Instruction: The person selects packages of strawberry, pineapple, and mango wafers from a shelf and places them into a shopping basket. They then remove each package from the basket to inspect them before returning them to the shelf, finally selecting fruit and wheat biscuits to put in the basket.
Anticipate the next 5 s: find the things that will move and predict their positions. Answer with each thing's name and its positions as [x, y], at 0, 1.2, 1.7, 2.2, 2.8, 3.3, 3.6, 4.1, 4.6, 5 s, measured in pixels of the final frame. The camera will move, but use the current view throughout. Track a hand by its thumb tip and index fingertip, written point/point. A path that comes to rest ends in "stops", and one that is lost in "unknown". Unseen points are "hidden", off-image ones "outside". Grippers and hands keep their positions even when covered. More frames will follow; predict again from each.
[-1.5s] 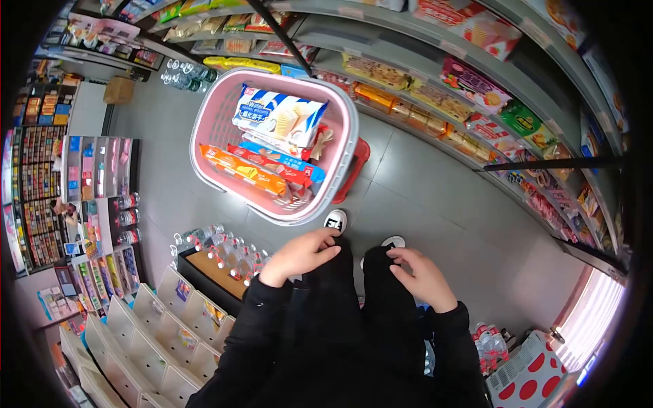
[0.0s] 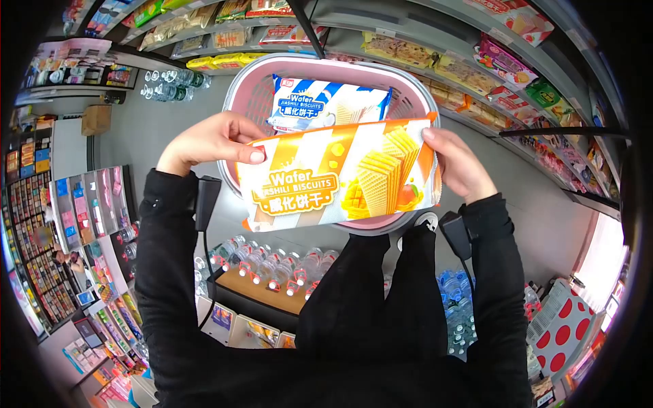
orange and white mango wafer pack: [342, 173] [433, 205] [461, 217] [528, 211] [529, 212] [535, 194] [543, 187] [532, 187] [480, 157] [488, 153]
left hand: [262, 162]/[272, 148] [372, 218]/[358, 165] [408, 230]/[392, 187] [503, 204]/[492, 176] [513, 197]/[503, 184] [523, 172]/[517, 161] [527, 164]/[523, 152] [514, 178]/[507, 154] [428, 146]/[419, 120] [437, 138]/[423, 115]
right hand: [424, 134]/[405, 136] [504, 208]/[491, 189] [518, 224]/[506, 210] [558, 224]/[552, 216] [551, 229]/[547, 222] [553, 215]/[549, 210] [563, 211]/[558, 206] [562, 202]/[554, 196] [530, 172]/[521, 167] [541, 167]/[532, 156]

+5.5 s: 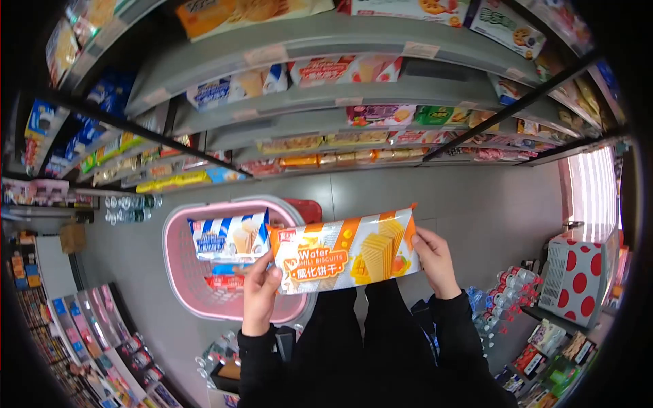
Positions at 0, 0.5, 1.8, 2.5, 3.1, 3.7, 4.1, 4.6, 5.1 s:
orange and white mango wafer pack: [346, 252] [352, 254] [254, 239] [263, 238] [267, 240] [281, 240] [262, 243] [253, 251] [258, 253]
left hand: [279, 271]/[273, 249] [281, 273]/[276, 250] [209, 265]/[203, 246] [217, 259]/[218, 245] [219, 261]/[220, 250] [234, 261]/[230, 244] [221, 266]/[217, 248] [217, 274]/[213, 257] [215, 273]/[219, 260]
right hand: [414, 237]/[407, 229] [423, 240]/[415, 233] [317, 210]/[315, 205] [321, 217]/[321, 210] [324, 221]/[324, 211] [341, 223]/[341, 213] [320, 219]/[322, 212] [308, 225]/[312, 217] [317, 235]/[316, 224]

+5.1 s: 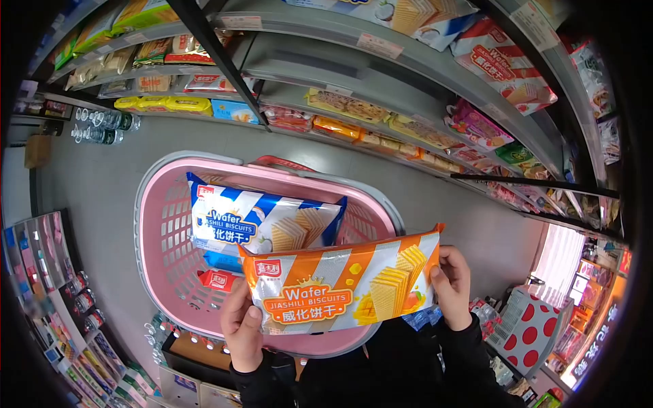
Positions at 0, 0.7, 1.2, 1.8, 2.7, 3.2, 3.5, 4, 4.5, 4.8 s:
orange and white mango wafer pack: [343, 284] [369, 287] [387, 283] [426, 281] [463, 287] [474, 289] [477, 290] [483, 289] [474, 286] [477, 277]
left hand: [257, 311]/[251, 275] [283, 311]/[274, 274] [306, 307]/[296, 270] [349, 301]/[334, 265] [425, 301]/[405, 268] [443, 303]/[425, 272] [448, 303]/[430, 272] [457, 294]/[444, 267] [452, 287]/[443, 260] [455, 274]/[452, 245]
right hand: [431, 271]/[430, 254] [446, 278]/[447, 263] [458, 279]/[460, 262] [474, 282]/[479, 266] [493, 291]/[496, 278] [498, 296]/[500, 284] [500, 296]/[502, 286] [510, 290]/[509, 281] [501, 291]/[500, 281] [505, 284]/[503, 274]

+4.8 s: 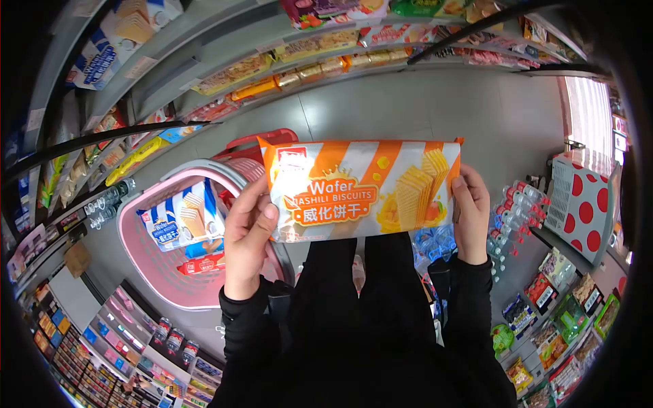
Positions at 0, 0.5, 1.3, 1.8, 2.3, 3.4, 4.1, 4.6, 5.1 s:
orange and white mango wafer pack: [361, 190] [360, 171] [468, 92] [482, 92] [522, 99] [541, 99] [578, 108] [595, 121] [580, 121]
left hand: [276, 207]/[268, 172] [268, 196]/[261, 169] [420, 86]/[407, 82] [437, 87]/[423, 79] [476, 96]/[456, 79] [482, 90]/[452, 65] [592, 110]/[526, 37] [615, 137]/[556, 47] [597, 123]/[535, 50]
right hand: [457, 178]/[452, 162] [450, 167]/[448, 147] [505, 102]/[501, 93] [516, 101]/[511, 92] [553, 107]/[545, 95] [574, 109]/[566, 95] [592, 115]/[585, 100] [610, 130]/[603, 113] [598, 130]/[593, 116]

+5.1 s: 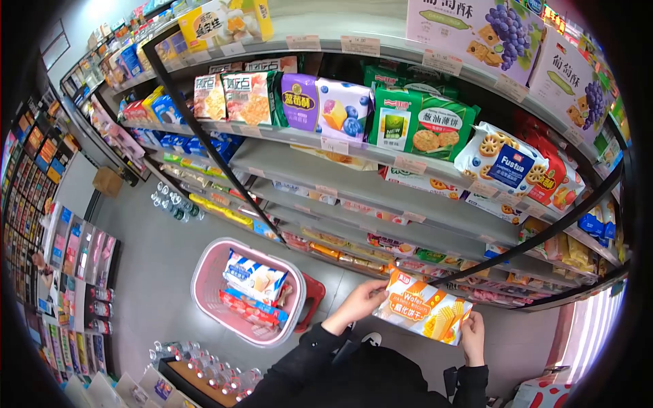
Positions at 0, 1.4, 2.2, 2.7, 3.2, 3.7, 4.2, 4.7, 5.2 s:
orange and white mango wafer pack: [424, 307] [410, 317] [404, 337] [411, 328] [396, 318] [366, 311] [356, 303] stops
left hand: [390, 292]/[392, 283] [385, 304]/[386, 298] [382, 328]/[382, 323] [386, 317]/[385, 312] [373, 307]/[374, 301] [344, 304]/[345, 300] [335, 297]/[335, 291] stops
right hand: [465, 321]/[465, 315] [442, 331]/[444, 325] [432, 345]/[434, 339] [438, 339]/[440, 332] [425, 327]/[427, 321] [395, 317]/[396, 313] [385, 308]/[385, 305] [386, 305]/[385, 302] [391, 304]/[390, 301]

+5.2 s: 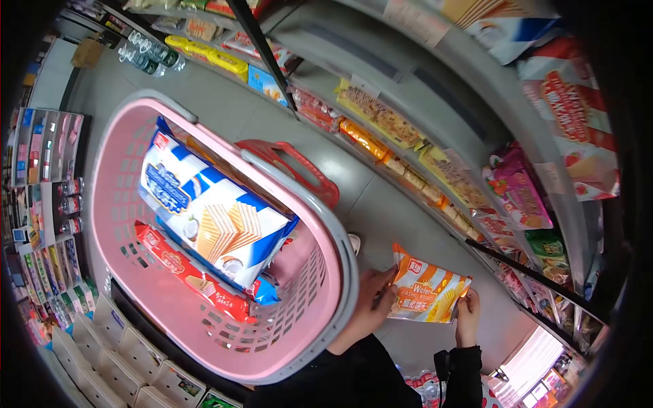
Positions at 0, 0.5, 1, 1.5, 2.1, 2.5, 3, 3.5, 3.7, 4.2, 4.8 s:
orange and white mango wafer pack: [426, 289] [494, 302] [466, 215] [353, 55] [342, 50] stops
blue and white coconut wafer pack: [212, 207] [212, 207] [212, 207] [212, 207] [212, 207] [212, 207] [212, 207] [212, 207] [202, 204] [113, 217] outside
left hand: [394, 288]/[393, 268] [457, 326]/[463, 299] [429, 176]/[436, 145] [288, 30]/[289, 17] [291, 22]/[295, 12] [292, 19]/[296, 12] [272, 27]/[280, 11] [123, 170]/[125, 155] [163, 161]/[160, 151] [69, 168]/[82, 157] outside
right hand: [462, 299]/[461, 291] [530, 321]/[538, 305] [500, 284]/[511, 266] [423, 141]/[439, 108] [400, 92]/[422, 69] [399, 93]/[417, 64] [409, 118]/[433, 84] [229, 341]/[234, 301] [243, 257]/[253, 243] [244, 372]/[298, 303] [571, 86]/[576, 90]

